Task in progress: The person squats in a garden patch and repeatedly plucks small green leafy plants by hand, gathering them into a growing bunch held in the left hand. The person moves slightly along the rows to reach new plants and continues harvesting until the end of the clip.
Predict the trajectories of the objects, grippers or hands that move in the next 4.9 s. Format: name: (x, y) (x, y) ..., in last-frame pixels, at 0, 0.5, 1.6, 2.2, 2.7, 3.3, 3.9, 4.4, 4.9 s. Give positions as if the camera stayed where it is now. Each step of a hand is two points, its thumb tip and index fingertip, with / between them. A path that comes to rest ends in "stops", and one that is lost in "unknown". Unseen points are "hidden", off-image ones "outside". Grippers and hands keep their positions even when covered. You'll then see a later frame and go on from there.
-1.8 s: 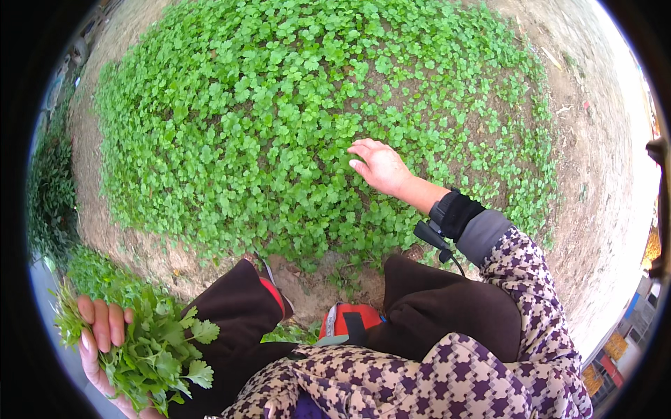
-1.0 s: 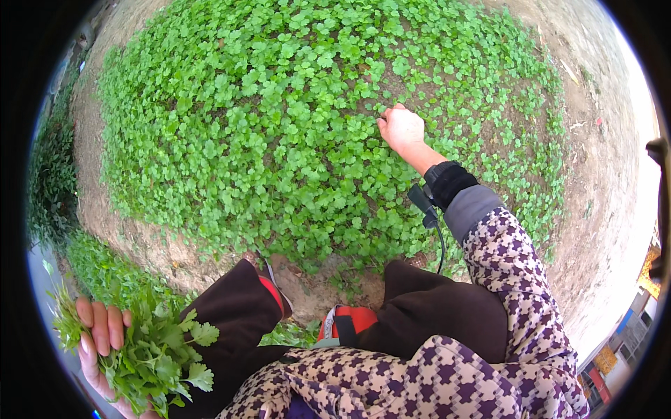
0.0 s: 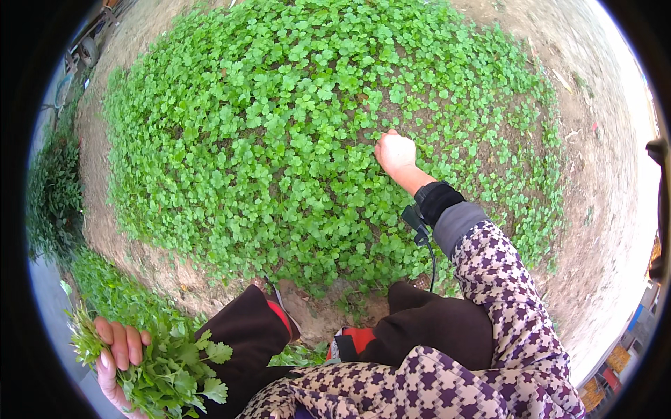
bunch of green cilantro: (161, 369) (168, 384) (174, 405) (169, 396) (161, 384) (155, 376) (154, 374) (150, 371) (147, 377)
left hand: (102, 348)/(105, 337) (106, 369)/(108, 354) (114, 399)/(114, 386) (109, 390)/(109, 377) (99, 371)/(102, 366) (95, 363)/(97, 353) (93, 359)/(95, 349) (91, 359)/(91, 346) (90, 363)/(88, 339)
right hand: (379, 145)/(385, 147) (422, 154)/(423, 153) (534, 312)/(536, 310) (527, 262)/(532, 258) (463, 204)/(462, 193) (450, 210)/(455, 204) (451, 207)/(451, 204) (468, 209)/(470, 206) (540, 281)/(542, 278)

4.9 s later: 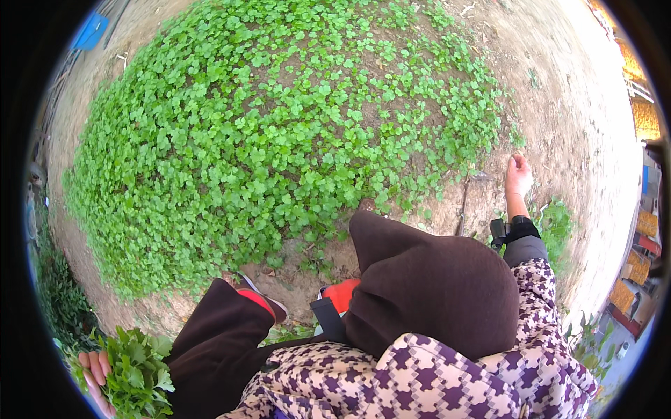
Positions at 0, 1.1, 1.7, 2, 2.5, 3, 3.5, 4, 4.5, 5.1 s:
bunch of green cilantro: (132, 375) (128, 368) (127, 359) (125, 357) (127, 360) (123, 352) (127, 337) (128, 338) (122, 349) (120, 334)
left hand: (85, 367)/(80, 345) (81, 356)/(78, 340) (76, 347)/(74, 326) (79, 352)/(77, 330) (79, 352)/(77, 331) (76, 344)/(75, 330) (71, 331)/(74, 326) (74, 330)/(77, 325) (72, 341)/(76, 339) (65, 326)/(73, 321)
right hand: (511, 158)/(513, 156) (401, 109)/(404, 106) (365, 108)/(364, 105) (359, 106)/(361, 102) (360, 106)/(361, 104) (388, 99)/(391, 96) (510, 154)/(513, 153) (522, 176)/(525, 175) (385, 112)/(382, 104) (369, 117)/(365, 113)

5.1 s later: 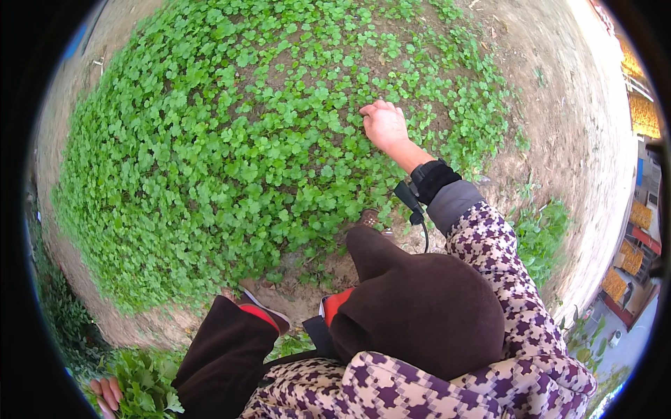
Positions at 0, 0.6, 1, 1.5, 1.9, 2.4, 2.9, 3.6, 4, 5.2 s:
bunch of green cilantro: (142, 390) (142, 392) (146, 404) outside outside outside outside outside outside outside
right hand: (369, 118)/(365, 113) (366, 107)/(367, 102) (347, 198)/(338, 183) (357, 234)/(342, 224) (365, 231)/(353, 219) (330, 216)/(315, 203) (344, 254)/(319, 241) (338, 243)/(324, 236) (327, 213)/(317, 205) (272, 161)/(257, 142)

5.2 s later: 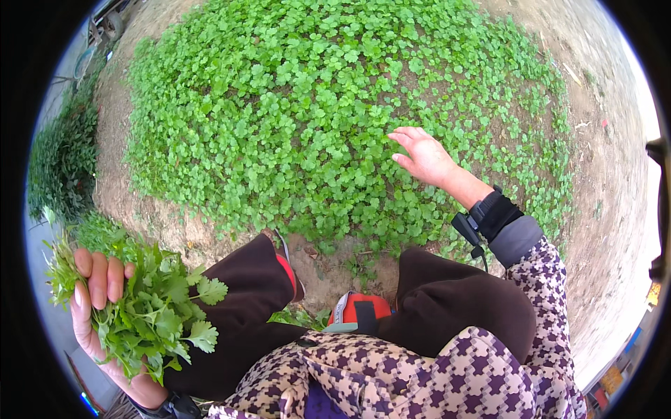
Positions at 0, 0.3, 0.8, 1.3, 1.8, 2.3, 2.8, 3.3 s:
bunch of green cilantro: (142, 307) (146, 298) (146, 274) (149, 269) (144, 264) (146, 252) (148, 236) (149, 230)
left hand: (78, 283)/(84, 268) (81, 270)/(92, 256) (84, 249)/(91, 237) (87, 244)/(92, 231) (88, 231)/(97, 224) (94, 221)/(101, 215) (97, 200)/(104, 199) (99, 196)/(105, 196)
right hand: (397, 156)/(393, 134) (431, 89)/(421, 69) (398, 164)/(386, 148) (402, 165)/(394, 153) (364, 124)/(359, 98) (357, 161)/(348, 142) (345, 132)/(338, 105) (343, 135)/(339, 120)

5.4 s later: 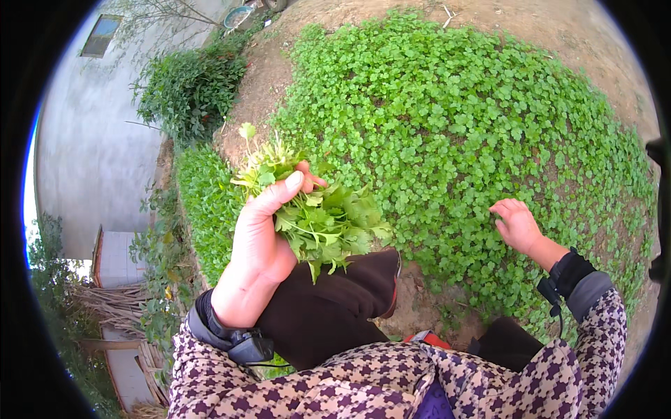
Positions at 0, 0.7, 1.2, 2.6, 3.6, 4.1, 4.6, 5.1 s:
bunch of green cilantro: (312, 212) (273, 206) (299, 225) (338, 246) (337, 252) (331, 251) (332, 247) (315, 237)
left hand: (292, 173)/(305, 174) (262, 176)/(274, 177) (296, 200)/(297, 206) (348, 245)/(344, 240) (342, 249)/(341, 246) (341, 251)/(335, 250) (338, 246)/(324, 239) (308, 220)/(310, 219)
right hand: (500, 223)/(494, 211) (541, 233)/(538, 218) (545, 248)/(543, 233) (496, 236)/(491, 227) (512, 269)/(505, 253) (553, 265)/(552, 251) (583, 325)/(586, 314) (571, 351)/(575, 343)

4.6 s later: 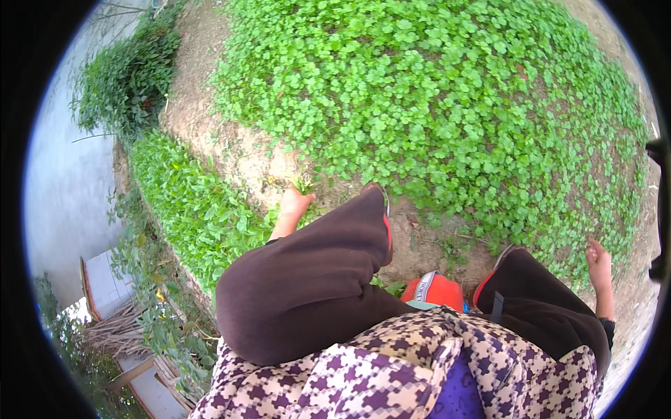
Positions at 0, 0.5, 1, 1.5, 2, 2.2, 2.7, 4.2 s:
bunch of green cilantro: (304, 199) (284, 192) (276, 175) (298, 187) (303, 182) (306, 180) (310, 175) (327, 189)
left hand: (311, 197)/(294, 192) (271, 174)/(274, 173) (255, 159)/(262, 154) (356, 203)/(351, 204) (361, 179)/(353, 178) (333, 170)/(326, 170) (316, 178)/(311, 184) (339, 179)/(321, 178)
right hand: (590, 250)/(591, 239) (579, 277)/(581, 269) (561, 305)/(564, 303) (543, 315)/(546, 316) (547, 313)/(546, 317) (541, 303)/(540, 307) (590, 249)/(593, 245) (481, 176)/(480, 178)

